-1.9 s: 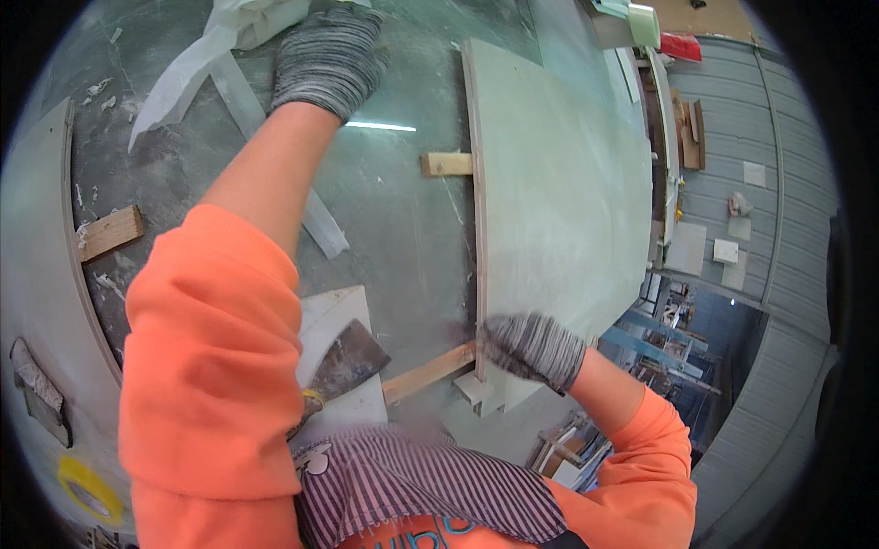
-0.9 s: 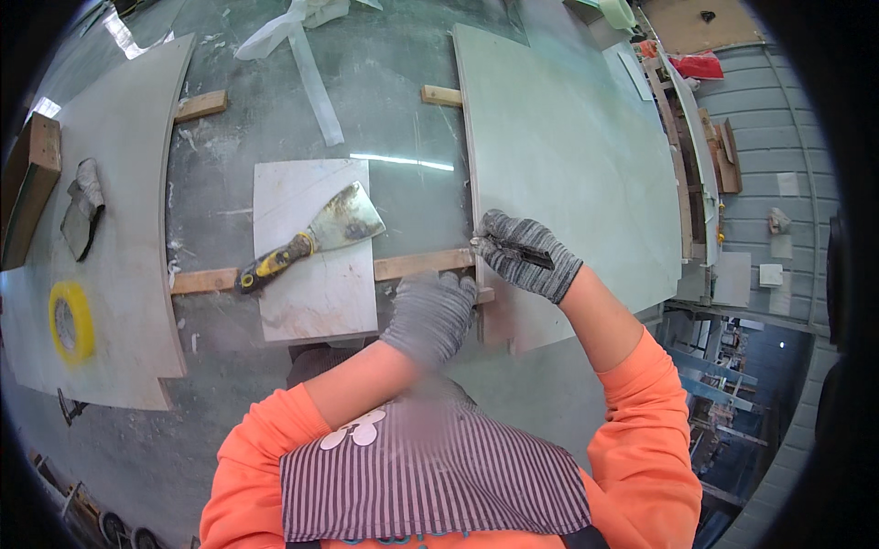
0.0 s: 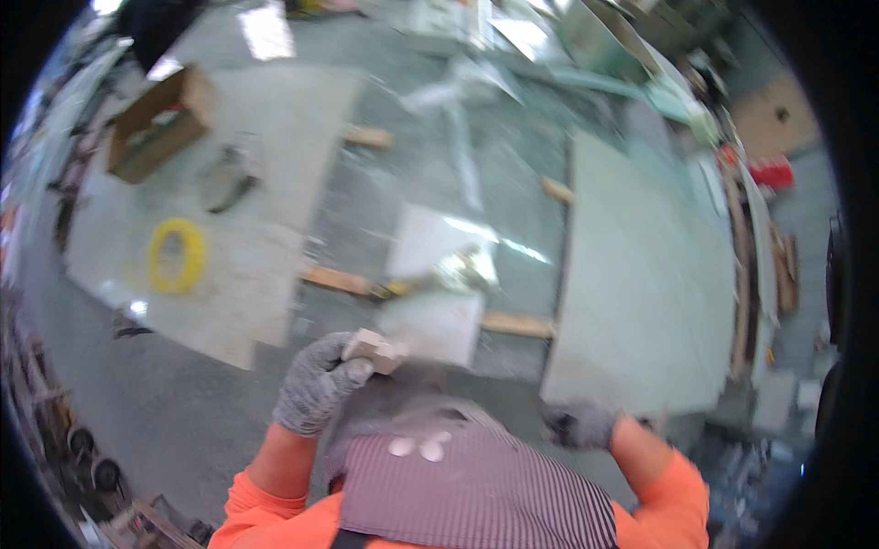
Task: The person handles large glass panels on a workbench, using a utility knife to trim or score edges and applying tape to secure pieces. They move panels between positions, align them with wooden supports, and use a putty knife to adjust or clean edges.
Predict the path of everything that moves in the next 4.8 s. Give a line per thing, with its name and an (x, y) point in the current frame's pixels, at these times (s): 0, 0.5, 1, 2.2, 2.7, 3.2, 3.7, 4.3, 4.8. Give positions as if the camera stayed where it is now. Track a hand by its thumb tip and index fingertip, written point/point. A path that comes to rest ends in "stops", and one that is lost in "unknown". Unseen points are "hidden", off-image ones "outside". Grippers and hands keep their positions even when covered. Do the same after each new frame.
black utility knife: (566, 428) (574, 378) (597, 397) (631, 154) (619, 146) (635, 152) (636, 155) (603, 137) (644, 158)
small pale stone block: (375, 351) (159, 99) hidden hidden hidden hidden hidden hidden hidden
left hand: (369, 367)/(367, 342) (168, 97)/(161, 102) (211, 112)/(205, 98) (529, 157)/(519, 129) (529, 160)/(519, 127) (530, 156)/(515, 121) (530, 159)/(512, 123) (525, 157)/(506, 120) (527, 158)/(505, 120)
right hand: (548, 433)/(551, 425) (532, 364)/(533, 359) (557, 362)/(561, 363) (613, 157)/(618, 168) (588, 148)/(589, 156) (611, 142)/(611, 153) (617, 159)/(619, 171) (569, 126)/(576, 137) (615, 157)/(611, 164)

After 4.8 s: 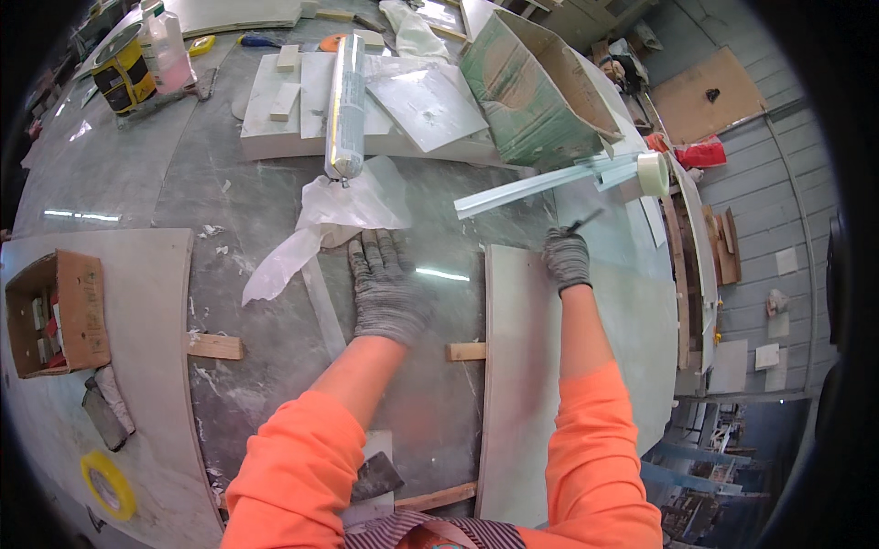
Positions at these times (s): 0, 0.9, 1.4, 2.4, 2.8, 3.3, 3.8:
black utility knife: (578, 225) (556, 213) (560, 206) (624, 244) (608, 233) (623, 247) (587, 331)
left hand: (426, 283)/(393, 233) (426, 282)/(393, 232) (425, 282)/(394, 231) (420, 285)/(389, 234) (415, 285)/(388, 233) (420, 283)/(389, 233) (402, 273)/(387, 222)
right hand: (540, 227)/(536, 237) (518, 221)/(514, 230) (518, 206)/(516, 212) (612, 242)/(612, 251) (582, 251)/(585, 254) (598, 233)/(588, 242) (556, 307)/(547, 320)

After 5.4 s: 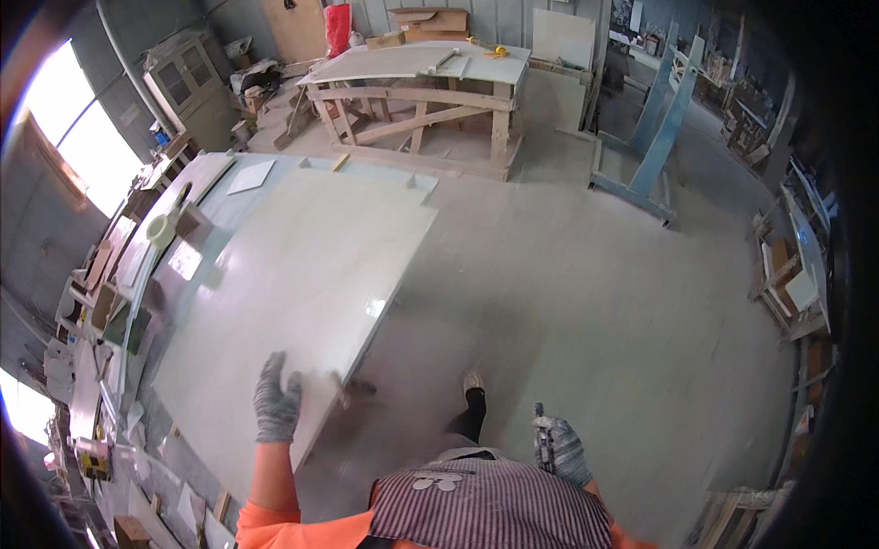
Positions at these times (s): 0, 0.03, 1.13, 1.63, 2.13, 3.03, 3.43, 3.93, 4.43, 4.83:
black utility knife: (543, 436) (551, 426) (474, 223) (426, 248) (430, 255) (429, 225) (425, 232) (431, 253) (430, 231) (431, 231)
left hand: (294, 378)/(279, 357) (311, 363)/(295, 340) (390, 246)/(360, 236) (387, 241)/(358, 231) (388, 240)/(359, 229) unknown
right hand: (542, 441)/(539, 426) (548, 430)/(545, 418) (483, 222)/(472, 231) (429, 244)/(421, 256) (441, 250)/(431, 260) (433, 227)/(422, 233) (430, 224)/(429, 243) (437, 250)/(434, 257) (432, 225)/(438, 239) (434, 224)/(438, 239)

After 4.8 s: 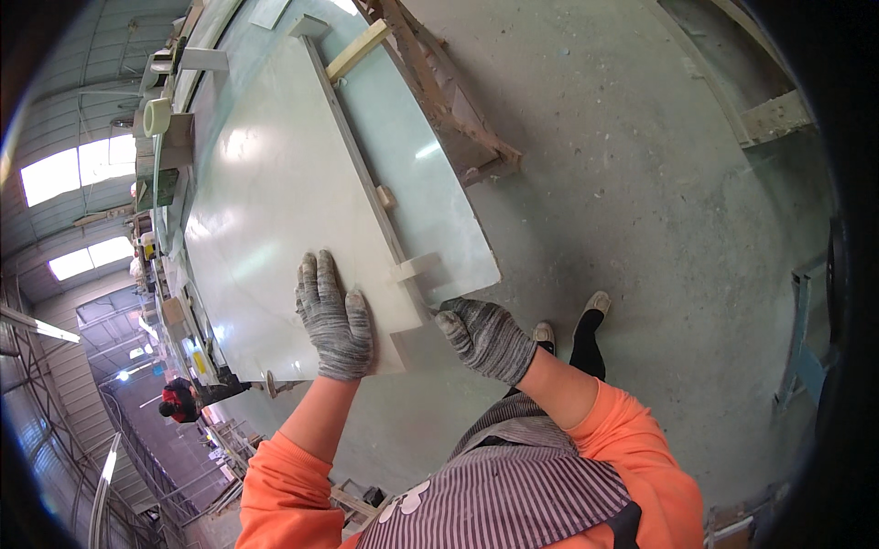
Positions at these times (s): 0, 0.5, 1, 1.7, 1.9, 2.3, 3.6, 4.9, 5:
black utility knife: (438, 312) (441, 309) (463, 324) (469, 369) (458, 369) (454, 366) (450, 257) outside outside
left hand: (353, 292)/(323, 254) (354, 293)/(323, 254) (354, 292)/(323, 254) (365, 286)/(328, 250) (368, 288)/(330, 251) (370, 297)/(334, 256) (380, 300)/(339, 263) (336, 47)/(322, 80) (335, 34)/(315, 65)
right hand: (436, 322)/(443, 325) (435, 314)/(437, 316) (463, 335)/(463, 328) (449, 323)/(437, 343) (444, 322)/(432, 344) (435, 319)/(423, 334) (431, 232)/(415, 256) outside outside

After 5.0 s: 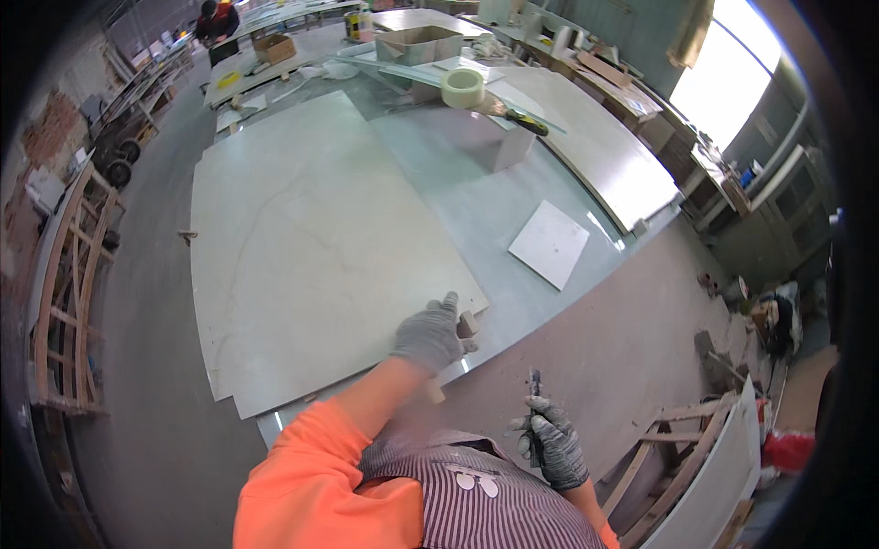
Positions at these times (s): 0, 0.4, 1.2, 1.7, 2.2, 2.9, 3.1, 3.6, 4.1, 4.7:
black utility knife: (536, 419) (578, 323) (535, 277) (491, 238) (388, 157) (329, 104) (328, 104) (330, 109) (332, 120) (340, 140)
small pale stone block: (467, 325) (467, 314) (414, 283) (380, 263) stops
left hand: (471, 336)/(449, 309) (478, 346)/(467, 330) (398, 277)/(368, 253) (486, 203)/(483, 223) (415, 163)/(409, 171) (342, 110)/(336, 110) (339, 112)/(333, 112) (338, 118)/(331, 120) (342, 127)/(337, 129) (357, 146)/(348, 150)
right hand: (537, 418)/(528, 402) (596, 334)/(563, 311) (523, 286)/(523, 280) (526, 265)/(519, 273) (561, 237)/(562, 242) (593, 255)/(597, 256) (597, 265)/(601, 267) (593, 246)/(595, 250) (598, 264)/(604, 267) (592, 260)/(592, 255)

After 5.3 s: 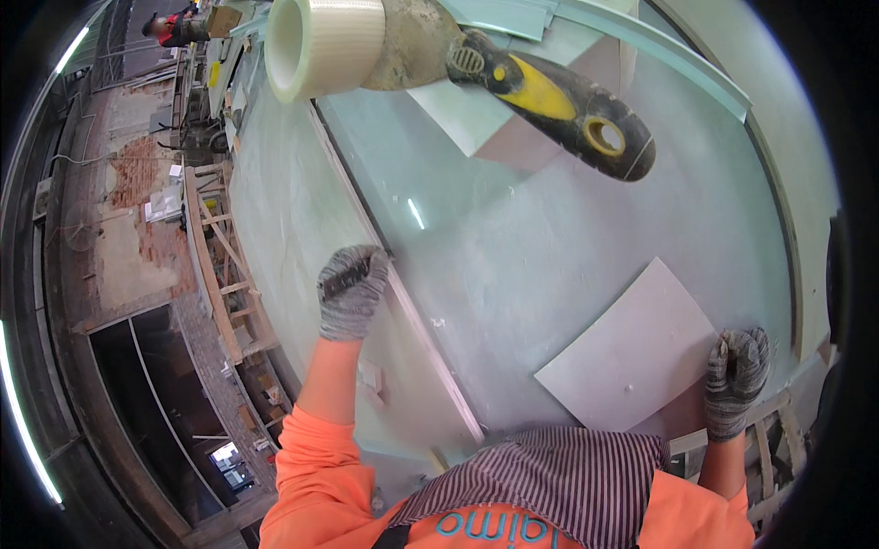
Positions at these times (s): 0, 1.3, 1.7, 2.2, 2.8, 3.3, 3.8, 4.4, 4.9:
black utility knife: (350, 276) (453, 453) (468, 477) (510, 484) (483, 461) (474, 473) (406, 435) (422, 446) (363, 422)
left hand: (381, 256)/(375, 254) (472, 429)/(465, 424) (486, 461)/(480, 450) (521, 477)/(502, 458) (507, 477)/(502, 471) (499, 472)/(499, 468) (501, 471)/(505, 470) (486, 472)/(494, 471) (485, 469)/(487, 470)
right hand: (723, 344)/(728, 340) (718, 327)/(725, 321) (720, 323)/(726, 318) (501, 503)/(499, 474) (483, 457)/(474, 449) (480, 457)/(468, 457) (409, 431)/(401, 429) (426, 436)/(427, 432) (373, 419)/(370, 418)

